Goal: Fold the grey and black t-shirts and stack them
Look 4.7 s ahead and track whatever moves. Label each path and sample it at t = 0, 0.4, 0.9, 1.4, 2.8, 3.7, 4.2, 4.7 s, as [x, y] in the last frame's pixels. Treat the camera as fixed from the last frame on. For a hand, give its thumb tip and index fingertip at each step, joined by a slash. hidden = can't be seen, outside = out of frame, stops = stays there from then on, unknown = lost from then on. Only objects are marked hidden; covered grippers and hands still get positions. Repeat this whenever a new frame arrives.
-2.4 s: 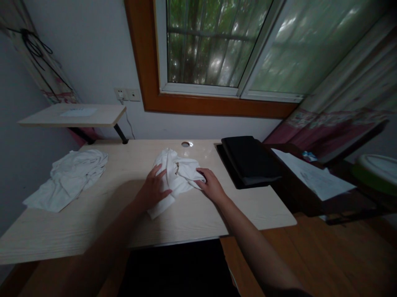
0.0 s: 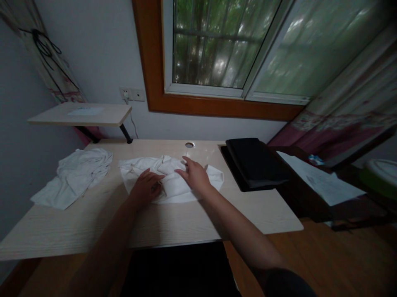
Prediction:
light grey t-shirt: [172, 179] [177, 174] [176, 177] [181, 178] [172, 178] [173, 179] stops
left hand: [159, 186]/[164, 178] [157, 182]/[159, 181] [160, 185]/[166, 179] [162, 182]/[159, 169] [150, 180]/[156, 176] [153, 183]/[154, 172] [157, 186]/[165, 175] [159, 185]/[163, 174]
right hand: [178, 170]/[181, 164] [215, 142]/[213, 145] [219, 162]/[218, 164] [255, 158]/[250, 162] [186, 188]/[180, 190] [189, 182]/[183, 184] [173, 174]/[163, 168] [189, 170]/[188, 168]

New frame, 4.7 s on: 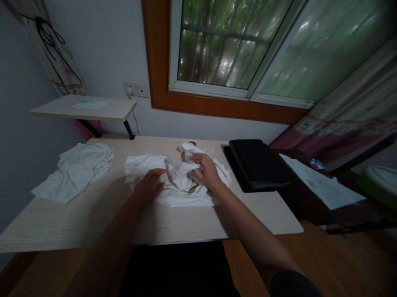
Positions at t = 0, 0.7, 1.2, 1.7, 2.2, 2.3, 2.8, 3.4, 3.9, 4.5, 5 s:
light grey t-shirt: [177, 179] [176, 180] [178, 182] [177, 183] [179, 193] [175, 194] [166, 199] [170, 199] [172, 189] [175, 188] [176, 193]
left hand: [162, 183]/[167, 171] [164, 189]/[175, 176] [165, 187]/[172, 177] [165, 182]/[169, 173] [164, 170]/[168, 163] [166, 169]/[171, 162] [169, 156]/[172, 153] [158, 191]/[155, 186] [153, 192]/[159, 179] [153, 187]/[161, 175] [156, 182]/[153, 184]
right hand: [193, 169]/[192, 166] [179, 206]/[179, 206] [191, 178]/[186, 176] [203, 174]/[201, 168] [194, 193]/[189, 191] [190, 196]/[185, 194] [175, 206]/[167, 199] [192, 174]/[188, 164] [194, 183]/[191, 177] [202, 192]/[202, 187] [214, 187]/[212, 177]

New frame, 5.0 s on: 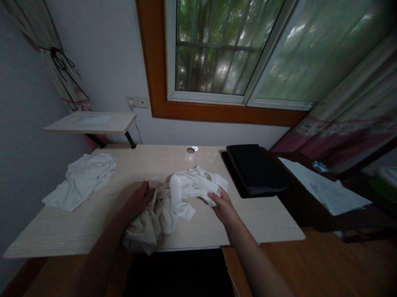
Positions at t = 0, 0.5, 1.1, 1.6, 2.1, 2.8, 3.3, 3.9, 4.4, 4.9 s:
left hand: [154, 189]/[151, 192] [142, 180]/[138, 184] [137, 179]/[134, 182] [136, 179]/[134, 182] [136, 178]/[135, 181] [136, 178]/[136, 180] [136, 177]/[135, 180] [135, 177]/[134, 178] [133, 178]/[135, 173] unknown

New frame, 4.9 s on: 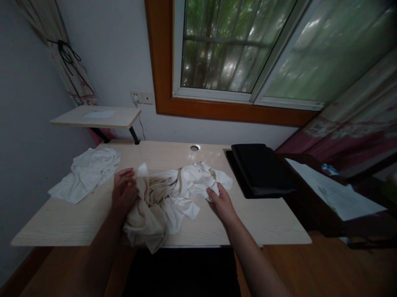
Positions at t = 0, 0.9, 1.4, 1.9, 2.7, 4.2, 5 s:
light grey t-shirt: [172, 198] [173, 190] [176, 187] [173, 194] [175, 187] [179, 164] [178, 171]
right hand: [208, 189]/[207, 183] [200, 197]/[201, 197] unknown

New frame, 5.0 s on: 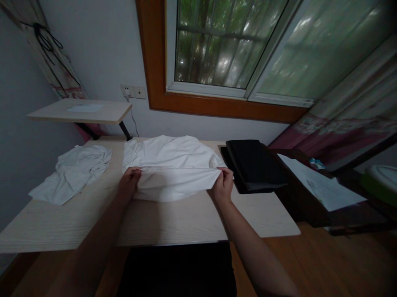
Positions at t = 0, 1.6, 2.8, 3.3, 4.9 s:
light grey t-shirt: [172, 167] [173, 168] [171, 195] [172, 203] [162, 215]
left hand: [142, 171]/[142, 171] [141, 182]/[141, 180] [147, 195]/[140, 201] [147, 187]/[149, 183] [145, 174]/[147, 166]
right hand: [222, 172]/[219, 170] [210, 175]/[208, 179] [202, 211]/[199, 210] [197, 185]/[194, 179] unknown

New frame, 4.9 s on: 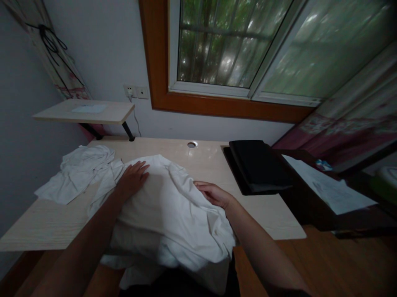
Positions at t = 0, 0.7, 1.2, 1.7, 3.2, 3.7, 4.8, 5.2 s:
light grey t-shirt: [164, 216] [170, 214] [172, 211] [171, 209] [171, 205] stops
left hand: [147, 174]/[149, 166] [143, 171]/[145, 163] [143, 170]/[144, 163] [141, 167]/[142, 160] [146, 162]/[144, 155] [153, 164]/[153, 156] [142, 168]/[141, 159] [140, 168]/[140, 159]

